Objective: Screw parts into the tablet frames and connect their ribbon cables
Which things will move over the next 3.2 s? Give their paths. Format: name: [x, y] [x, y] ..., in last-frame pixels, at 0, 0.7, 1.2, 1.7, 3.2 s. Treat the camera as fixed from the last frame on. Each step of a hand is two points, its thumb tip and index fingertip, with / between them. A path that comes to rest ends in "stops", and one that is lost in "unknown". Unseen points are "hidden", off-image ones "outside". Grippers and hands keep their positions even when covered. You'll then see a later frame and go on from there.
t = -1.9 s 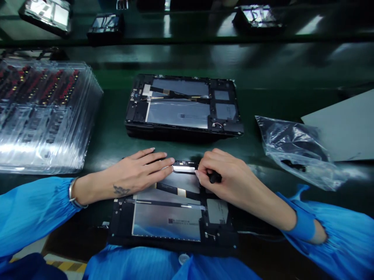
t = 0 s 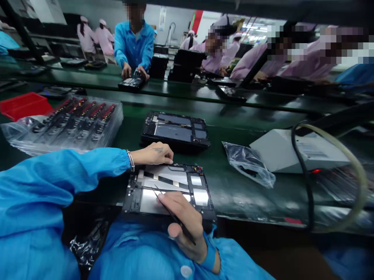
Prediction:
black tablet frame with silver panel: [168, 193] [168, 188] [207, 168] [220, 161] [173, 190]
black tweezers: [177, 217] [179, 204] [274, 211] hidden [222, 218]
thin black ribbon cable: [177, 170] [177, 162] hidden hidden [179, 153]
left hand: [171, 161]/[169, 164] [173, 156]/[168, 157] [184, 139]/[185, 139] [183, 147]/[170, 157] [168, 154]/[166, 148]
right hand: [172, 230]/[158, 197] [170, 202]/[158, 192] [241, 192]/[236, 178] unknown

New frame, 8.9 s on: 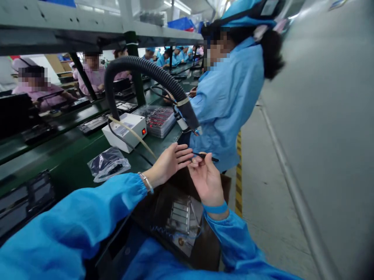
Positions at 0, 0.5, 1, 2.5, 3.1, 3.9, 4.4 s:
black tweezers: [205, 156] [205, 149] hidden [12, 258] [12, 260] [15, 258] [13, 257]
left hand: [177, 143]/[189, 146] [157, 145]/[167, 142] outside/[6, 273] outside outside outside outside
right hand: [210, 151]/[201, 156] [215, 143]/[211, 150] unknown

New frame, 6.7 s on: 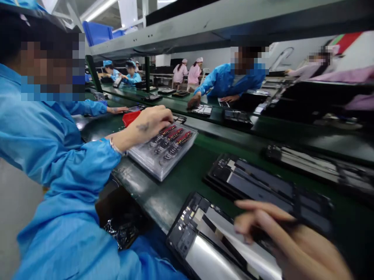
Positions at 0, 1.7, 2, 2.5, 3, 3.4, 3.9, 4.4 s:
black tweezers: [292, 222] [227, 226] [229, 227] [250, 217] [267, 219] [265, 226] [263, 230] [261, 234]
thin black ribbon cable: hidden [200, 208] [203, 213] [215, 193] hidden hidden hidden [203, 225]
right hand: [245, 205]/[226, 202] [204, 217]/[201, 220] [202, 216]/[199, 217] [222, 200]/[215, 193] [228, 198]/[228, 207] [228, 205]/[227, 213] unknown

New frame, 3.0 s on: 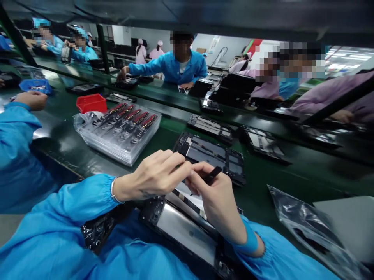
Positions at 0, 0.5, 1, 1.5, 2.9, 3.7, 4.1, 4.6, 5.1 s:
black tweezers: [210, 176] [209, 181] [208, 185] [207, 188] [235, 213] [234, 211] [233, 210] [232, 209] [237, 210]
thin black ribbon cable: hidden hidden hidden [168, 196] [205, 200] [208, 198] [207, 198] [207, 198] [210, 199]
left hand: [186, 171]/[185, 170] [187, 173]/[182, 174] [96, 186]/[99, 183] [98, 193]/[104, 191] [183, 183]/[180, 184] [191, 195]/[195, 192] [188, 195]/[194, 195] [191, 197]/[195, 193] [197, 207]/[202, 203]

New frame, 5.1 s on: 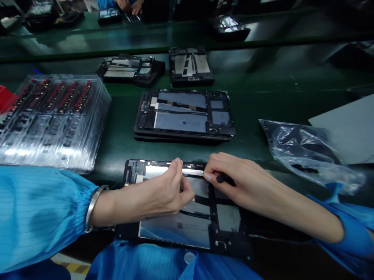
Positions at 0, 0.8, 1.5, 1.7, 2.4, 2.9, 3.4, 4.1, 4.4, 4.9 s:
black tablet frame with silver panel: [182, 210] [182, 210] [182, 210] [182, 210] [182, 210] [182, 210] [182, 210] [182, 197] [203, 191] [330, 162]
black tweezers: [224, 178] [218, 178] [219, 179] [217, 179] [214, 180] [208, 180] outside [213, 273] outside hidden
thin black ribbon cable: [193, 176] [189, 174] [190, 175] [189, 175] [190, 175] [192, 174] [194, 177] [198, 185] [208, 158] hidden
left hand: [179, 194]/[185, 184] [168, 178]/[175, 173] [165, 176]/[179, 170] [166, 178]/[178, 171] [168, 180]/[181, 172] [176, 177]/[183, 172] [185, 173]/[198, 171] [191, 159]/[184, 157] [196, 146]/[202, 129] [212, 197]/[179, 182]

